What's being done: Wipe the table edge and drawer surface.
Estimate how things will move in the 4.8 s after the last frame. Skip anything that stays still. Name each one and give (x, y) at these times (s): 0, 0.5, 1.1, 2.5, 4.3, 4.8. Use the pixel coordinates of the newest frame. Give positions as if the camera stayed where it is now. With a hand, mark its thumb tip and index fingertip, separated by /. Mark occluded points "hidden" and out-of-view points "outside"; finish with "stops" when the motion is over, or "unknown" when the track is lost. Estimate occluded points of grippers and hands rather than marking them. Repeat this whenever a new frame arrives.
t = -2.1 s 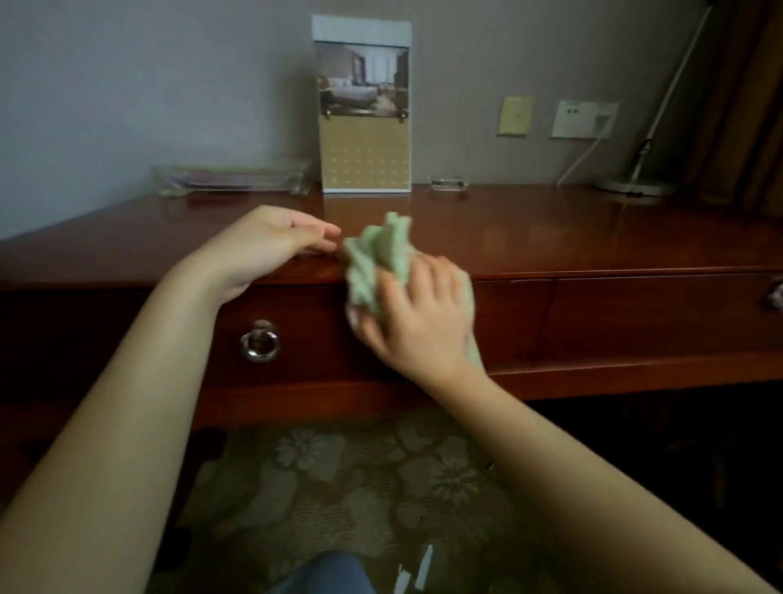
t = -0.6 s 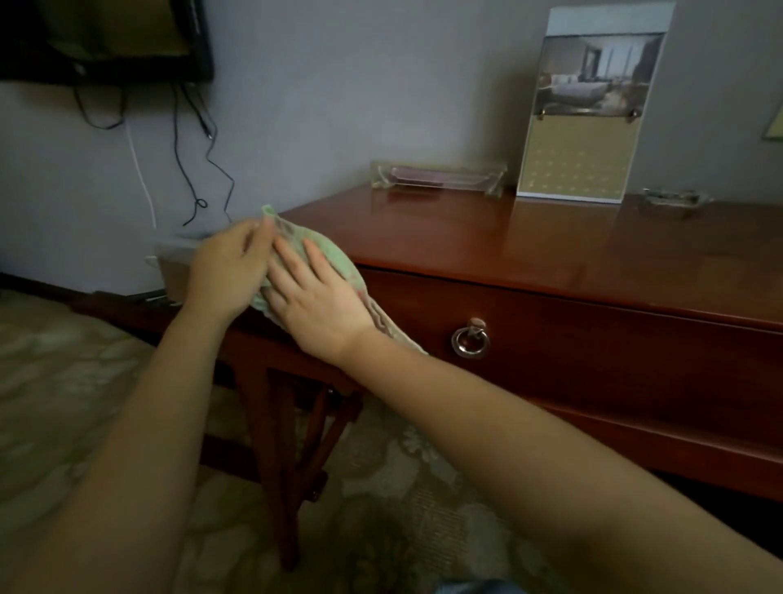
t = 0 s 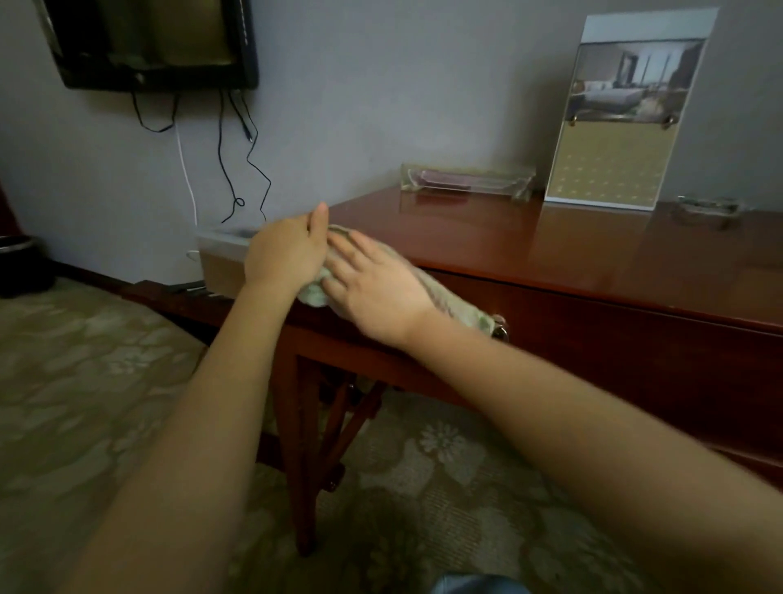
light green cleaning cloth: (385, 276) (437, 290) (726, 416) outside outside hidden
left hand: (322, 201)/(315, 227) (456, 177)/(441, 211) (580, 234)/(560, 258) outside outside unknown
right hand: (338, 304)/(345, 289) (448, 279)/(448, 266) (709, 440)/(726, 432) outside outside unknown

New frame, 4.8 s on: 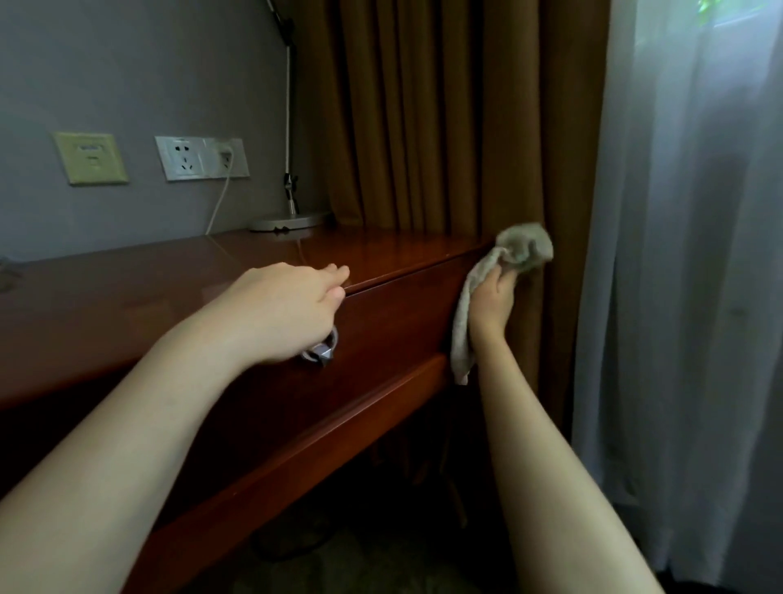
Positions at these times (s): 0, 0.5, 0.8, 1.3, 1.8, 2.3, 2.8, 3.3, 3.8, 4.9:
light green cleaning cloth: (452, 252) (447, 230) (377, 314) (493, 294) (380, 367) (489, 258) (445, 223) (325, 438) (424, 371) outside

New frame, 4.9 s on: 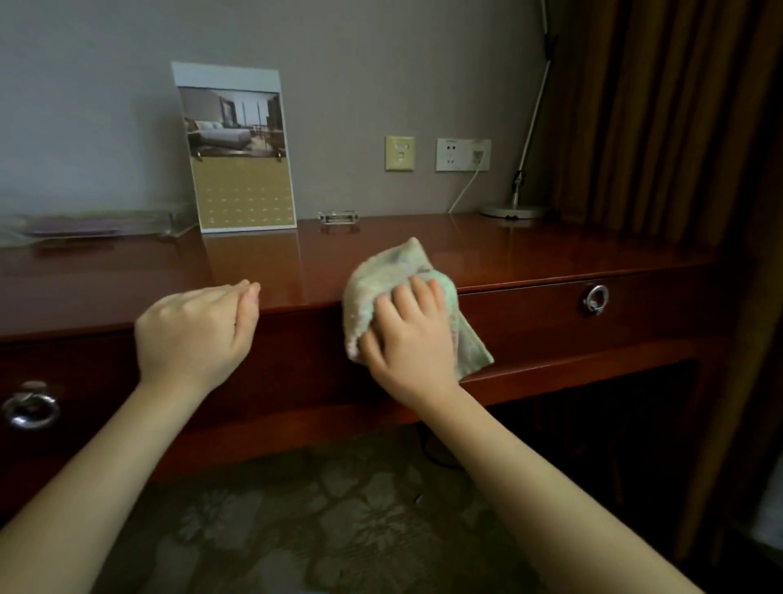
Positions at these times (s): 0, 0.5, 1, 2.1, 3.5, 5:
light green cleaning cloth: (401, 294) (465, 286) (462, 284) outside outside outside
left hand: (249, 284)/(247, 295) (147, 308)/(166, 300) (153, 309)/(178, 299) outside outside outside
right hand: (366, 320)/(377, 310) (443, 302)/(455, 290) (450, 299)/(460, 288) outside outside outside

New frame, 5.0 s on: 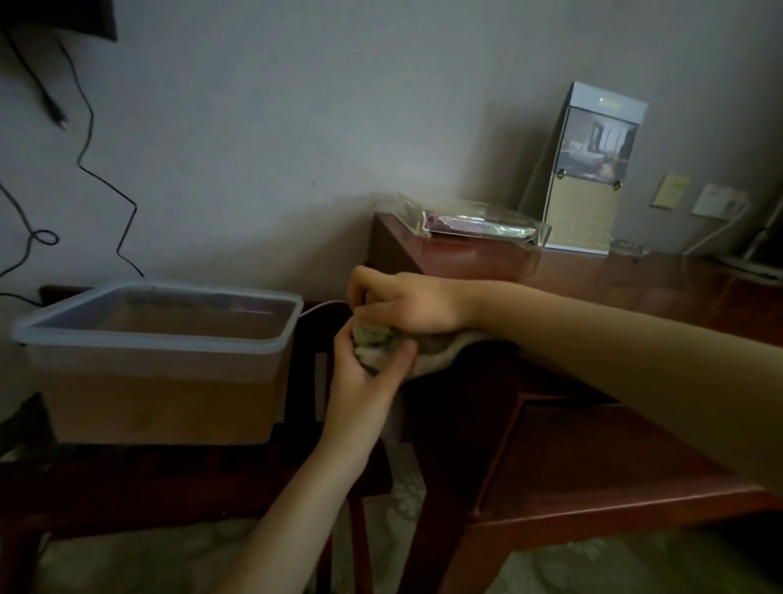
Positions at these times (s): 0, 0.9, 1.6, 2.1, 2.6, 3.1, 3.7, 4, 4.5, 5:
light green cleaning cloth: (398, 345) (447, 414) (435, 343) (370, 247) (367, 231) (402, 275) (421, 302) (405, 259) (451, 275) (511, 315)
left hand: (413, 334)/(371, 303) (474, 422)/(446, 354) (455, 335)/(452, 332) (379, 239)/(389, 247) (379, 230)/(388, 234) (422, 279)/(428, 274) (435, 308)/(444, 294) (409, 264)/(415, 252) (400, 228)/(405, 204) (414, 229)/(429, 223)
right hand: (354, 314)/(354, 306) (433, 248)/(439, 274) (428, 249)/(436, 269) (417, 248)/(442, 265) (422, 249)/(454, 272) (424, 241)/(434, 253) (424, 233)/(432, 251) (445, 209)/(454, 237) (422, 230)/(415, 233) (496, 318)/(486, 294)

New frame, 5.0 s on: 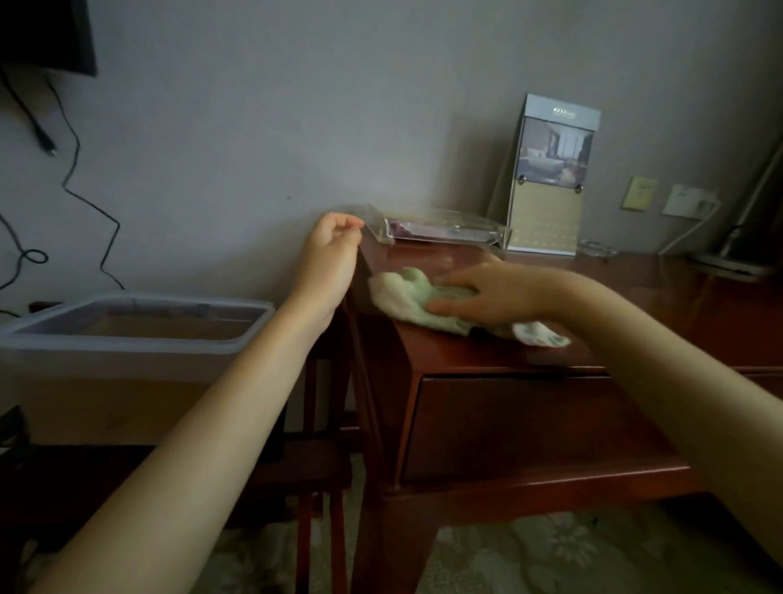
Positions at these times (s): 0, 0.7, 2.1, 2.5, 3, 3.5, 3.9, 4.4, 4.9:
light green cleaning cloth: (443, 306) (446, 270) (410, 292) (345, 294) (352, 390) (351, 381) (392, 354) (633, 478) outside
left hand: (352, 230)/(363, 224) (400, 286)/(377, 259) (392, 250)/(404, 263) (348, 287)/(332, 271) (354, 377)/(366, 367) (346, 376)/(351, 356) (394, 375)/(385, 319) (491, 371)/(525, 312) (433, 352)/(456, 335)
right hand: (423, 307)/(425, 289) (441, 260)/(445, 259) (389, 310)/(382, 305) (367, 266)/(344, 233) (377, 249)/(365, 228) (366, 250)/(349, 244) (535, 384)/(521, 350) (636, 476)/(671, 465) outside

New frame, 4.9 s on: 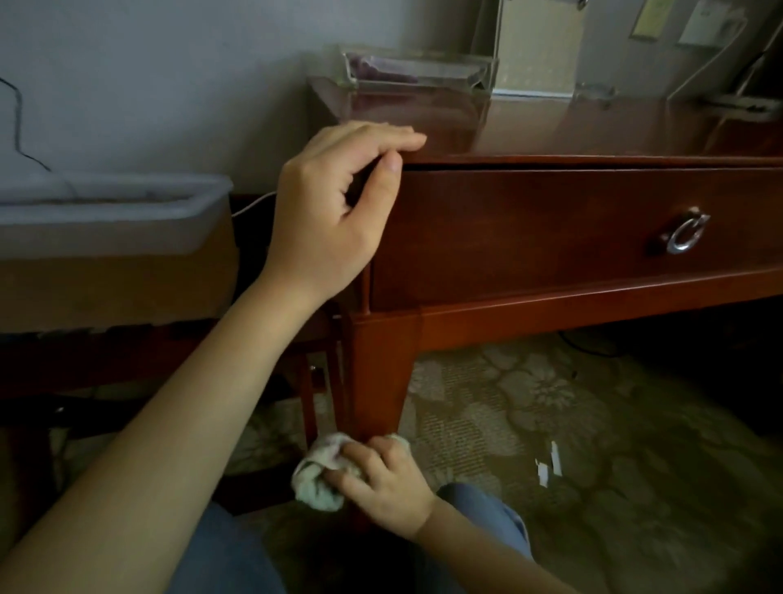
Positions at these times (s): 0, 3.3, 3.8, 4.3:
light green cleaning cloth: (333, 468) hidden (405, 394) (662, 281)

